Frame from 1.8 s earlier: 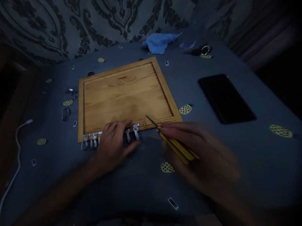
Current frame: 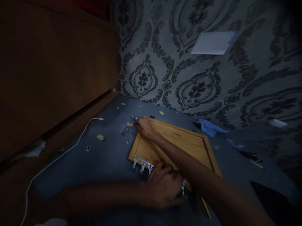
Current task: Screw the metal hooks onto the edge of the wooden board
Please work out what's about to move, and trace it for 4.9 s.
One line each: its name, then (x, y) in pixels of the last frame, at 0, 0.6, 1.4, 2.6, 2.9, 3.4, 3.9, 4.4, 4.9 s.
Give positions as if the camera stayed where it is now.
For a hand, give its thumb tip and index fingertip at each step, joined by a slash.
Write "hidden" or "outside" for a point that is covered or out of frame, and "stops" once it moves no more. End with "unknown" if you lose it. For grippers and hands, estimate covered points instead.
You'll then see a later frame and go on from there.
yellow and black screwdriver: (204, 205) (204, 205) (204, 205) (204, 205) (204, 205) (204, 205) (204, 205) (204, 205) (205, 187)
left hand: (187, 205)/(180, 180) (187, 205)/(182, 180) (183, 196)/(182, 181) (183, 195)/(184, 180) (184, 194)/(185, 180) (179, 193)/(186, 179) (181, 193)/(187, 179) (182, 193)/(188, 179) (185, 194)/(188, 180)
right hand: (133, 127)/(134, 122) (136, 122)/(135, 121) (191, 179)/(189, 175) (189, 188)/(182, 181) (191, 190)/(185, 180) (189, 187)/(185, 171) (189, 188)/(186, 167) (192, 192)/(187, 173) (198, 199)/(199, 181)

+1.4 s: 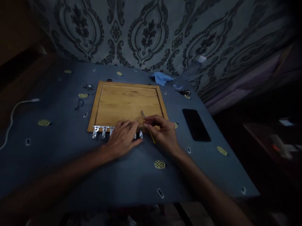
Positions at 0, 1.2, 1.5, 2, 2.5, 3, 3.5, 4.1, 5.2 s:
yellow and black screwdriver: (149, 128) (149, 128) (149, 128) (149, 128) (149, 128) (149, 128) (152, 124) (178, 111) (168, 112)
right hand: (143, 124)/(142, 121) (143, 131)/(138, 128) (144, 131)/(139, 126) (144, 130)/(138, 120) (144, 130)/(138, 116) (146, 132)/(140, 120) (151, 135)/(151, 123) (176, 112)/(179, 114) (169, 109)/(165, 113)

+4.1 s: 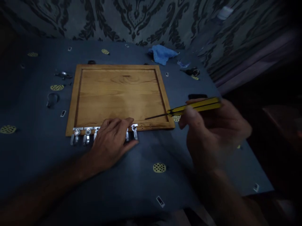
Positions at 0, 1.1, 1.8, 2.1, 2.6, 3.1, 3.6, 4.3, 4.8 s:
yellow and black screwdriver: (188, 109) (165, 107) (161, 112) (158, 111) (144, 107) (150, 114) (131, 117) (140, 116) (151, 114)
right hand: (183, 105)/(186, 107) (171, 100)/(165, 106) (157, 111)/(154, 106) (149, 111)/(152, 115) (127, 111)/(136, 112) (129, 120)/(144, 120) (110, 128)/(131, 122) (124, 121)/(141, 124) (137, 112)/(150, 116)

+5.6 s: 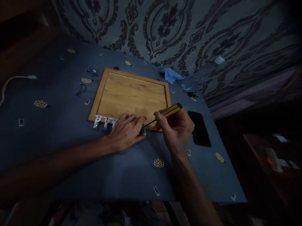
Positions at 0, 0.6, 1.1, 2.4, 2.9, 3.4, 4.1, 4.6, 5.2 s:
right hand: (153, 113)/(161, 115) (156, 114)/(161, 115) (154, 116)/(162, 116) (164, 110)/(163, 112) (158, 112)/(163, 118) (152, 115)/(161, 117) (153, 117)/(155, 118) (163, 111)/(165, 117) (154, 114)/(163, 118)

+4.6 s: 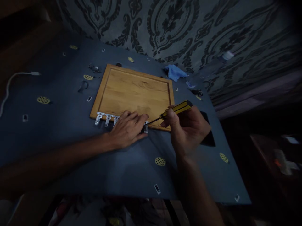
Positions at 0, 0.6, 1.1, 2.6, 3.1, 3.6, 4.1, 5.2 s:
yellow and black screwdriver: (171, 112) (168, 114) (166, 113) (166, 112) (162, 111) (150, 112) (152, 110) (163, 112)
right hand: (167, 108)/(168, 114) (157, 111)/(166, 115) (157, 111)/(164, 114) (164, 107)/(165, 110) (156, 109)/(157, 105) (138, 111)/(149, 113) (142, 113)/(145, 110) (153, 108)/(161, 110)

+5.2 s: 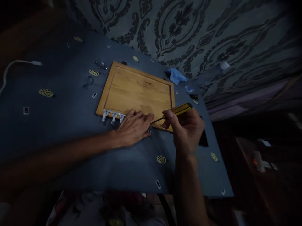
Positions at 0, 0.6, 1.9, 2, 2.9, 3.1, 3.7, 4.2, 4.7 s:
yellow and black screwdriver: (173, 113) (169, 113) (176, 115) (176, 115) (174, 116) (173, 116) (161, 116) (178, 116) (176, 116)
right hand: (165, 109)/(170, 111) (158, 112)/(164, 112) (169, 109)/(174, 117) (169, 109)/(174, 117) (163, 114)/(169, 113) (164, 115)/(167, 112) (153, 115)/(158, 119) (171, 111)/(174, 116) (166, 113)/(171, 118)

